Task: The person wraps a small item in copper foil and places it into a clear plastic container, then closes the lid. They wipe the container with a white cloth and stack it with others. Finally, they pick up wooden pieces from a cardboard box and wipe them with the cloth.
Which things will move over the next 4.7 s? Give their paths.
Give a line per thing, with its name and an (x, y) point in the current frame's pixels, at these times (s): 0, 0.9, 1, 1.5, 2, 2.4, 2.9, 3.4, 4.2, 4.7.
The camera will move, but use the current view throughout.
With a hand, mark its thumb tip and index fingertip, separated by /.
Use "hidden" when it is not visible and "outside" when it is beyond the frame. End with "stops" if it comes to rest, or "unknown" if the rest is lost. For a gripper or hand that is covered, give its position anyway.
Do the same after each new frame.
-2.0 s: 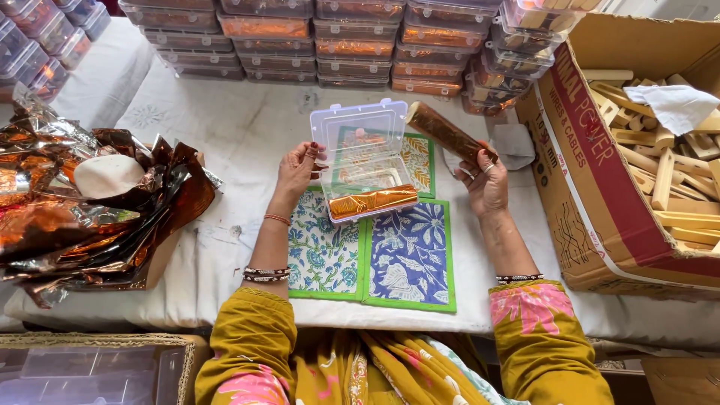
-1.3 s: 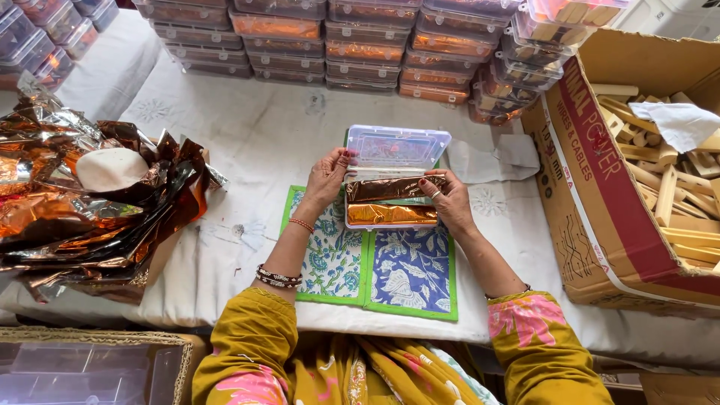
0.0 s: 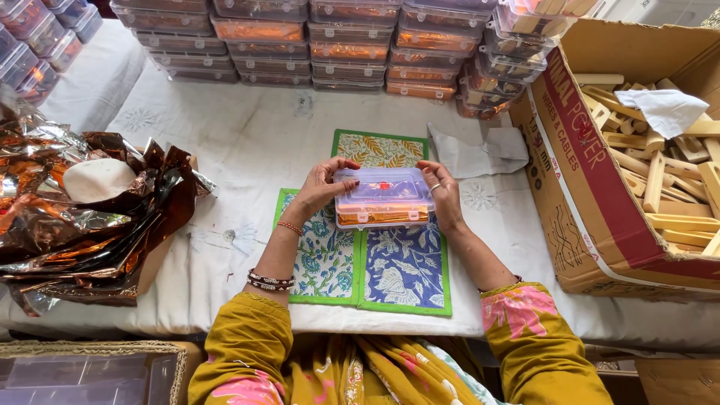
clear plastic container with hinged lid: (384, 197) (381, 200) (382, 200) (392, 184) (384, 179) (373, 169) (373, 169) (380, 183) (378, 181) (380, 174)
white wiping cloth: (479, 153) (479, 153) (479, 153) (479, 153) (484, 143) (379, 185) (381, 202) (346, 161) (405, 161) (413, 163)
left hand: (357, 181)/(357, 170) (363, 200)/(358, 159) (364, 202)/(358, 157) (362, 183)/(347, 155) (353, 175)/(338, 158) (380, 198)/(373, 157) (390, 215)/(394, 192) (330, 157)/(344, 152) (393, 206)/(388, 169) (365, 176)/(337, 154)
right hand: (430, 169)/(419, 163) (412, 181)/(418, 170) (414, 180)/(418, 169) (441, 161)/(438, 150) (451, 158)/(457, 149) (375, 238)/(377, 201) (378, 243)/(377, 215) (411, 184)/(415, 169) (417, 188)/(429, 173) (416, 179)/(420, 157)

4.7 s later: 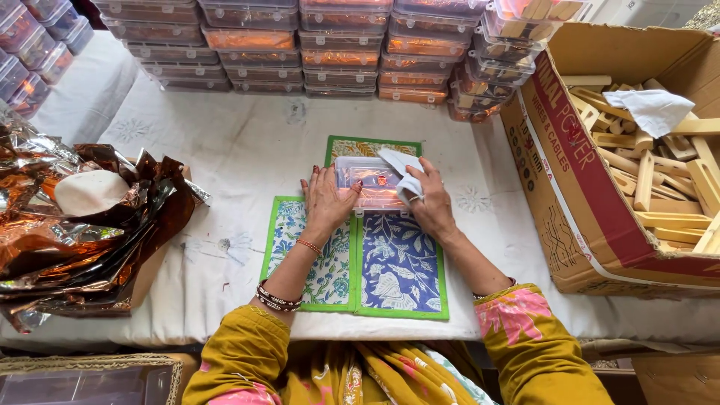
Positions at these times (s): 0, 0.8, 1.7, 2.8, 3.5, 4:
clear plastic container with hinged lid: (374, 183) (393, 192) (360, 202) (377, 200) (390, 194) (378, 200)
white wiping cloth: (405, 174) (343, 182) (384, 176) (415, 168) (355, 176) (358, 164)
left hand: (359, 185)/(331, 164) (357, 186)/(346, 170) (351, 181)/(344, 176) (343, 178)/(345, 178) (337, 174)/(346, 175) (334, 173)/(347, 177)
right hand: (409, 187)/(413, 165) (342, 215)/(348, 176) (381, 209)/(396, 181) (413, 183)/(424, 163) (352, 210)/(364, 176) (358, 180)/(362, 156)

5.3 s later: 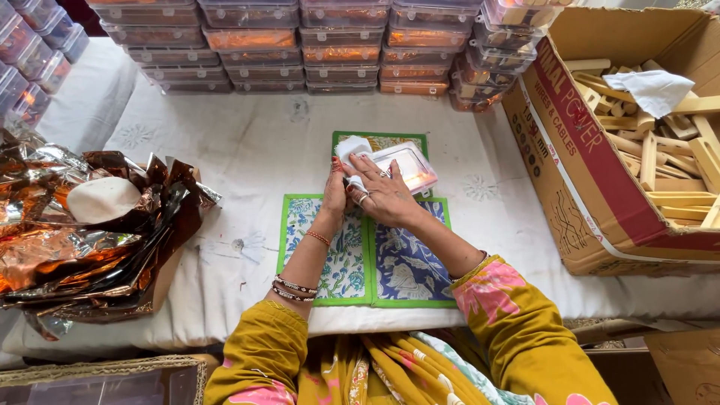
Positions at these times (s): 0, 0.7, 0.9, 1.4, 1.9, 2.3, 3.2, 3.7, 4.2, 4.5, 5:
clear plastic container with hinged lid: (396, 171) (384, 176) (385, 174) (378, 171) (360, 160) (364, 157) (364, 158) (383, 173) (359, 161) (344, 143) (389, 155)
white wiping cloth: (352, 155) (417, 145) (421, 150) (417, 148) (410, 163) (417, 166) (421, 159) (426, 154) (407, 160) (396, 168) (437, 134)
left hand: (335, 159)/(358, 161) (369, 176)/(354, 163) (366, 173)/(352, 156) (353, 157)/(341, 141) (338, 152)/(325, 143) (326, 148)/(318, 142) (327, 154)/(319, 152) (368, 179)/(362, 152) (355, 167)/(344, 154) (345, 158)/(325, 145) (333, 153)/(356, 154)
right hand: (353, 191)/(346, 163) (415, 153)/(414, 137) (422, 151)/(418, 139) (416, 152)/(417, 129) (404, 157)/(396, 151) (417, 146)/(400, 141) (407, 152)/(400, 140) (425, 143)/(409, 147) (409, 151)/(398, 156) (387, 169)/(384, 154) (430, 140)/(422, 132)

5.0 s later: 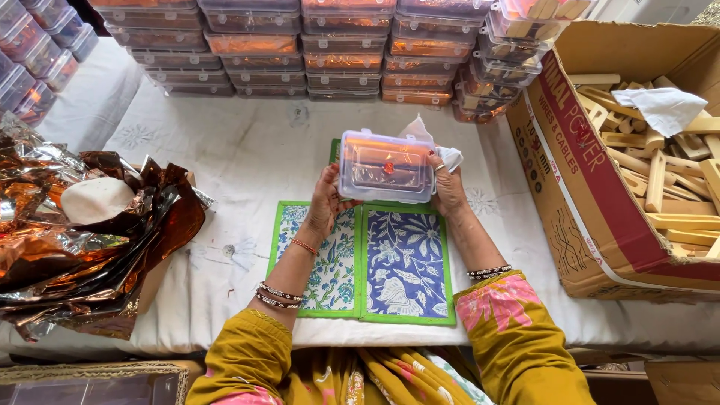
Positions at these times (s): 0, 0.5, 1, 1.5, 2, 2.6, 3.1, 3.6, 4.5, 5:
clear plastic container with hinged lid: (387, 168) (396, 181) (383, 187) (373, 173) (386, 191) (374, 175) (391, 187) (354, 149) (386, 184) (393, 183)
white wiping cloth: (436, 149) (343, 165) (409, 148) (424, 158) (412, 146) (426, 166) (436, 152) (393, 184) (420, 155) (359, 151)
left hand: (330, 164)/(354, 165) (366, 193)/(360, 178) (371, 194)/(358, 173) (352, 176)/(344, 162) (360, 184)/(346, 154) (339, 171)/(330, 160) (366, 187)/(369, 191) (345, 170)/(346, 167) (363, 183)/(359, 176) (359, 186)/(357, 176)
right hand: (429, 154)/(422, 146) (352, 208)/(354, 172) (408, 165)/(411, 142) (421, 161)/(412, 150) (434, 153)/(410, 147) (412, 162)/(407, 151) (438, 153)/(424, 153) (381, 180)/(384, 156) (421, 159)/(425, 151) (357, 200)/(359, 165)

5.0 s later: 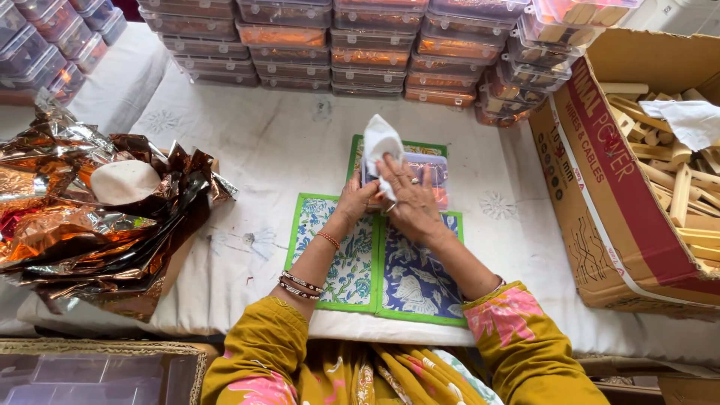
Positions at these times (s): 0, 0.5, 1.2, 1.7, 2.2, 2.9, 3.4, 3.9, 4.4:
clear plastic container with hinged lid: (412, 181) (407, 180) (366, 146) (409, 174) (397, 174) (367, 150) (388, 167) (398, 151) (393, 158)
white wiping cloth: (381, 146) (439, 149) (448, 151) (361, 163) (444, 162) (509, 155) (510, 171) stops
left hand: (378, 181)/(376, 172) (385, 181)/(378, 173) (338, 159)/(340, 150) (376, 187)/(378, 180) (377, 179)/(369, 169) (336, 163)/(339, 155) (358, 168)/(358, 159) (371, 173)/(362, 159) (365, 167)/(351, 155)
right hand: (377, 196)/(380, 161) (444, 160)/(441, 147) (464, 158)/(458, 146) (375, 208)/(377, 171) (451, 175)/(450, 153) (496, 152)/(523, 147) (426, 171)/(426, 156) (439, 162)/(432, 156) (430, 166)/(430, 154)

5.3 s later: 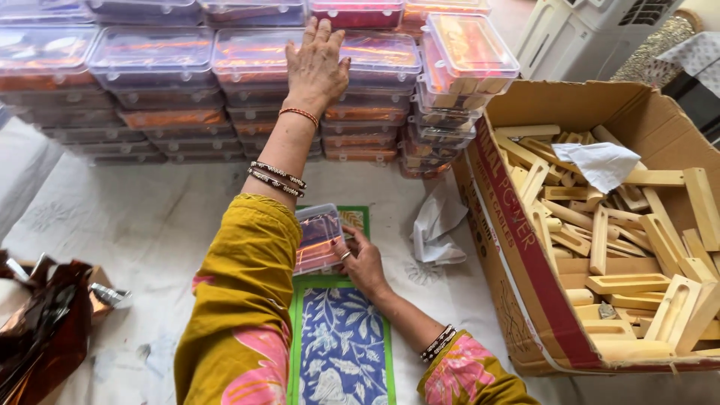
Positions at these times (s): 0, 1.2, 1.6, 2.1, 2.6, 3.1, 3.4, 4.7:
clear plastic container with hinged lid: (316, 239) (299, 240) (309, 226) (306, 156) (365, 63) (385, 57) (381, 55) (367, 82)
left hand: (350, 59)/(343, 30) (245, 230)/(227, 203) (272, 248)/(263, 229) (260, 164)/(262, 155) (313, 37)/(302, 40) (349, 39)/(328, 48) (351, 49)/(315, 44) (312, 286)/(312, 268)
right hand: (335, 241)/(341, 226) (339, 237)/(343, 222) (356, 229)/(354, 222) (368, 221)/(351, 218) (359, 225)/(346, 218) (343, 238)/(338, 230) (340, 237)/(334, 236) (343, 285)/(342, 265)

